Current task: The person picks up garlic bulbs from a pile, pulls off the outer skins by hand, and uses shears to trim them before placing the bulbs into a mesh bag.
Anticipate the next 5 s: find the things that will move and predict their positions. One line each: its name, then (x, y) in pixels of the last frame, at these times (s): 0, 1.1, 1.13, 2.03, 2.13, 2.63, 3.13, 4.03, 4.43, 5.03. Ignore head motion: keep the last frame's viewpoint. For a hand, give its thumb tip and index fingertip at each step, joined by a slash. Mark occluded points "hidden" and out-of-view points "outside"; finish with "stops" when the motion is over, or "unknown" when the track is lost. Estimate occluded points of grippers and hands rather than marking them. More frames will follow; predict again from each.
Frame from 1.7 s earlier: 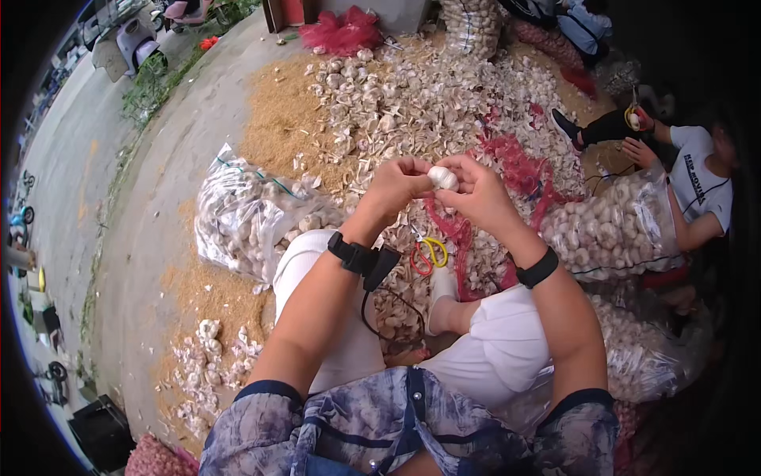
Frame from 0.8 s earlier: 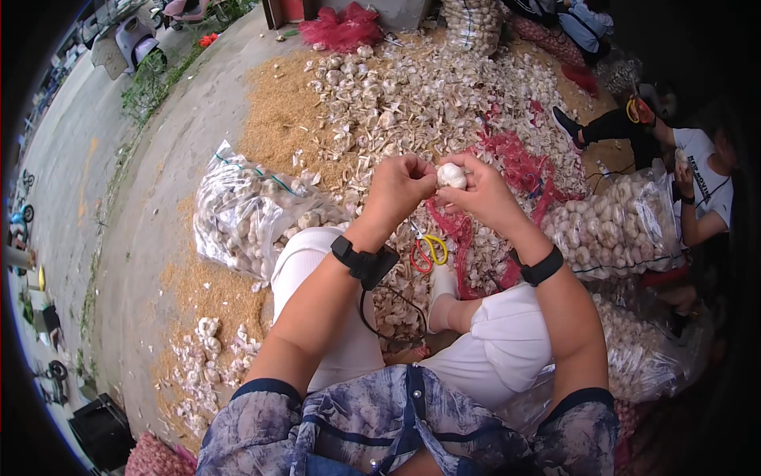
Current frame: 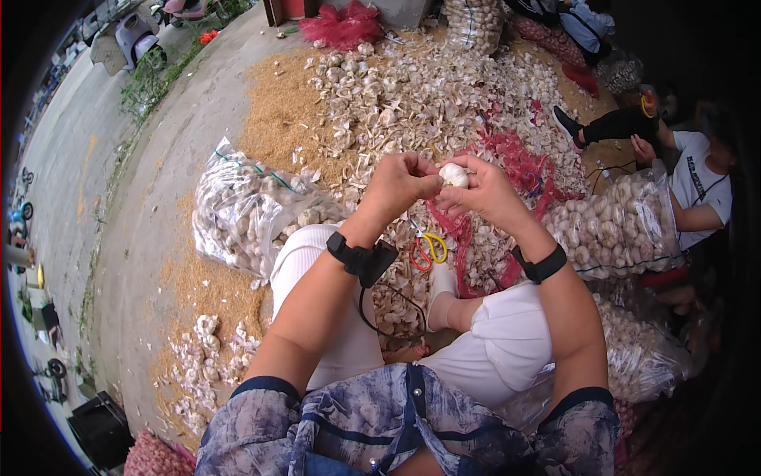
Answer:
white garlic bulb: (454, 176) (466, 157) (467, 155) (456, 167) (456, 168) (458, 174) (453, 180) stops
left hand: (438, 183)/(434, 179) (454, 168)/(448, 162) (454, 166)/(448, 162) (444, 167)/(441, 168) (444, 166)/(441, 166) (446, 173)/(442, 169) (444, 184)/(438, 180) stops
right hand: (444, 191)/(443, 171) (466, 163)/(456, 147) (466, 161)/(456, 146) (461, 168)/(447, 153) (463, 168)/(448, 155) (453, 181)/(451, 165) (452, 188)/(449, 175) stops

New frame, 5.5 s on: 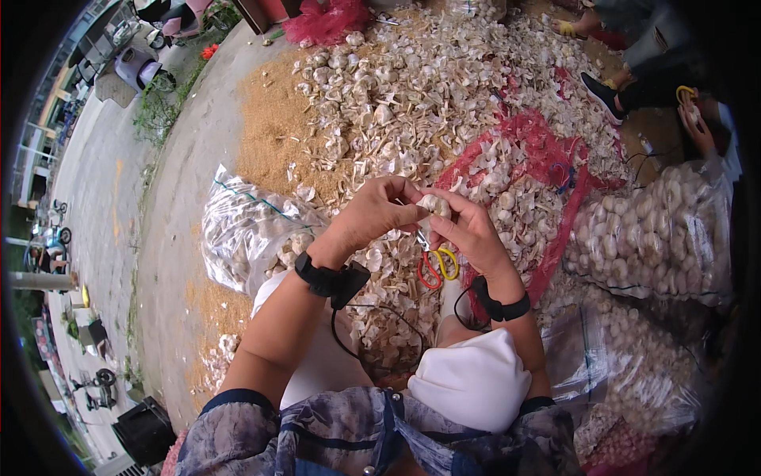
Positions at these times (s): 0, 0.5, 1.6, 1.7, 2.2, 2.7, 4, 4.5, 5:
white garlic bulb: (434, 208) (435, 215) (432, 207) (435, 204) (437, 208) (442, 204) (410, 214) (383, 222) (386, 227)
left hand: (423, 210)/(419, 206) (418, 200)/(415, 208) (416, 205)/(415, 201) (417, 205)/(417, 200) (419, 211)/(417, 205) (421, 201)/(422, 197) (422, 191)/(434, 196) (399, 197)/(411, 199) (405, 199)/(411, 196)
right hand: (437, 216)/(427, 192) (438, 224)/(432, 197) (431, 218)/(435, 195) (432, 216)/(434, 193) (433, 222)/(430, 195) (445, 215)/(440, 187) (427, 217)/(423, 197) (505, 218)/(505, 197) (503, 221)/(511, 208)

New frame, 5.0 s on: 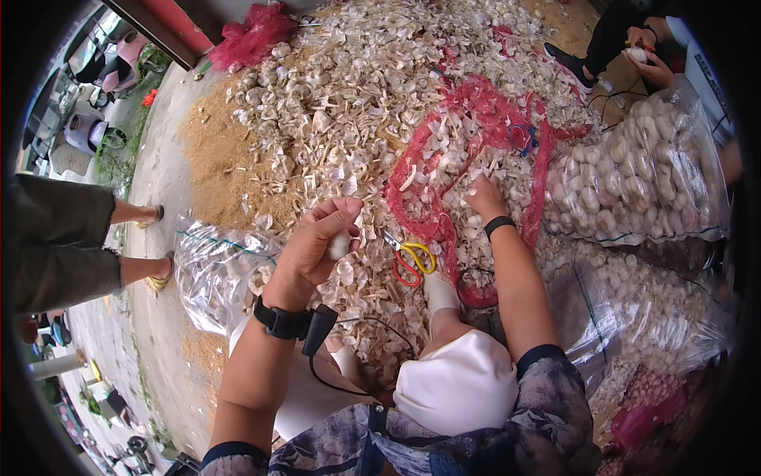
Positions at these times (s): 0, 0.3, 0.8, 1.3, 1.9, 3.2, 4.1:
white garlic bulb: (338, 244) (351, 237) (365, 256) (379, 275) hidden hidden hidden
white garlic bulb: (472, 190) (468, 187) (401, 213) (400, 233) (421, 221) (405, 241) (396, 236)
left hand: (350, 210)/(356, 204) (365, 215)/(376, 209) (398, 218)/(392, 221) (399, 232)/(399, 252) (374, 206)/(378, 205) (397, 238)/(390, 228) (372, 224)/(366, 221)
right hand: (470, 198)/(476, 182) (470, 187)/(466, 186) (416, 204)/(400, 190) (415, 206)/(401, 214) (450, 190)/(408, 201) (431, 203)/(405, 224) (425, 203)/(398, 220)

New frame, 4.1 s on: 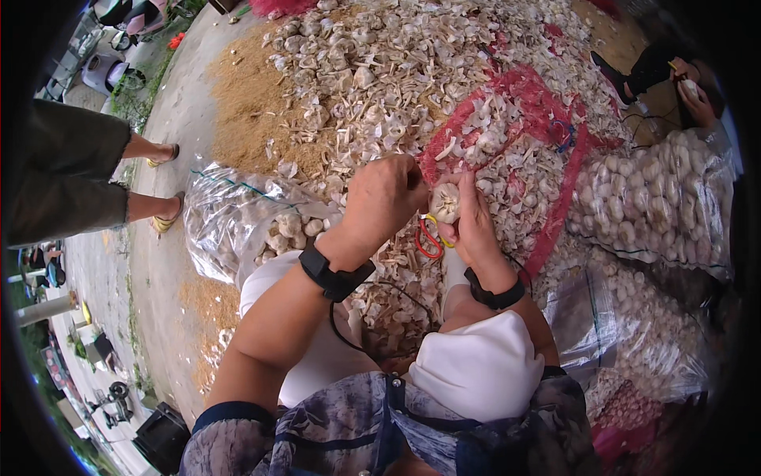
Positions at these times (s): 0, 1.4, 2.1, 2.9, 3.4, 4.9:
white garlic bulb: (446, 201) (449, 204) (450, 203) (452, 205) (460, 188) (450, 206)
left hand: (417, 186)/(410, 182) (436, 206)/(423, 204) (435, 209)/(426, 208) (438, 207)/(428, 206) (417, 188)/(410, 182) (426, 208)/(426, 203)
right hand: (472, 175)/(441, 187) (478, 177)/(442, 190) (477, 176)/(443, 190) (479, 175)/(441, 194) (465, 190)/(451, 178) (446, 219)/(436, 188)

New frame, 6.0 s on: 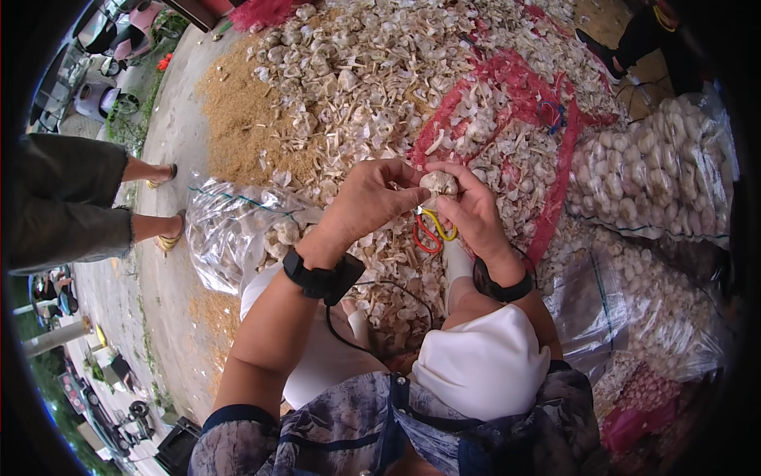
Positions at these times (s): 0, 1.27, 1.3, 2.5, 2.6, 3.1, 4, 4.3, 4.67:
white garlic bulb: hidden hidden hidden (385, 222) (384, 223) (387, 222) (386, 222) (371, 201) (295, 163)
white garlic bulb: (438, 188) (435, 196) (435, 196) (433, 207) (430, 208) (436, 200) (412, 186) (394, 176) (319, 129)
left hand: (422, 194)/(419, 184) (419, 196)/(415, 194) (419, 198)/(414, 195) (415, 200)/(411, 200) (414, 200)/(410, 201) (420, 202)/(420, 193) (419, 184)/(424, 182) (386, 160)/(405, 157) (302, 107)/(327, 98)
right hand: (440, 200)/(431, 167) (436, 210)/(431, 185) (437, 211)/(431, 184) (433, 215)/(425, 193) (435, 216)/(424, 195) (442, 206)/(430, 187) (436, 186)/(418, 174) (499, 170)/(497, 166) (482, 190)/(473, 169)

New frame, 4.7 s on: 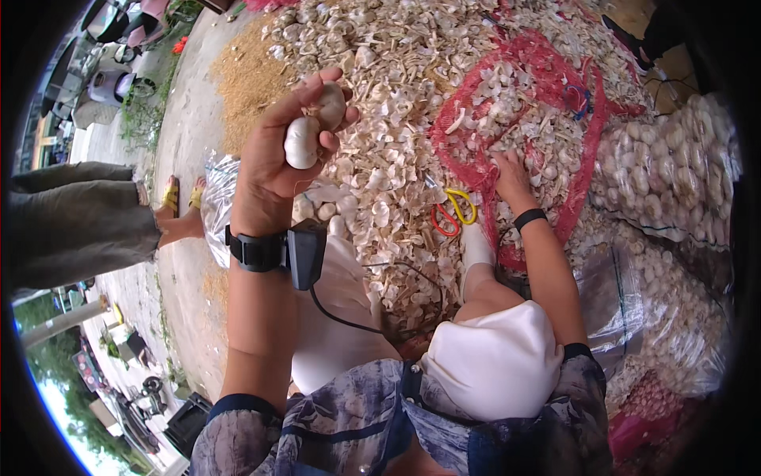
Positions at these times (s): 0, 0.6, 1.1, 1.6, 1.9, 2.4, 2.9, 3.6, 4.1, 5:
white garlic bulb: (302, 142) (283, 239) hidden hidden hidden hidden hidden hidden hidden hidden
white garlic bulb: hidden (524, 174) (466, 162) (441, 148) (425, 131) (421, 148) (395, 146) (386, 147) (398, 153) (390, 182)
shears with red and yellow handles: (449, 207) (449, 207) (449, 207) (449, 207) (449, 207) (449, 207) (445, 203) (458, 206) (446, 203) (459, 225)
left hand: (308, 83)/(336, 74) (277, 225)/(285, 224) (412, 160)/(442, 148) (427, 127)/(445, 132) (422, 125)/(432, 126) (408, 129)/(429, 149) (377, 127)/(405, 144) (363, 115)/(395, 151) (382, 119)/(407, 164) (406, 155)/(407, 160)
right hand: (502, 175)/(493, 152) (518, 164)/(517, 157) (438, 142)/(438, 128) (457, 98)/(431, 107) (452, 96)/(435, 90) (469, 124)/(459, 124) (452, 219)/(455, 199) (435, 229)/(446, 181) (420, 221)/(439, 179) (472, 206)/(475, 195)

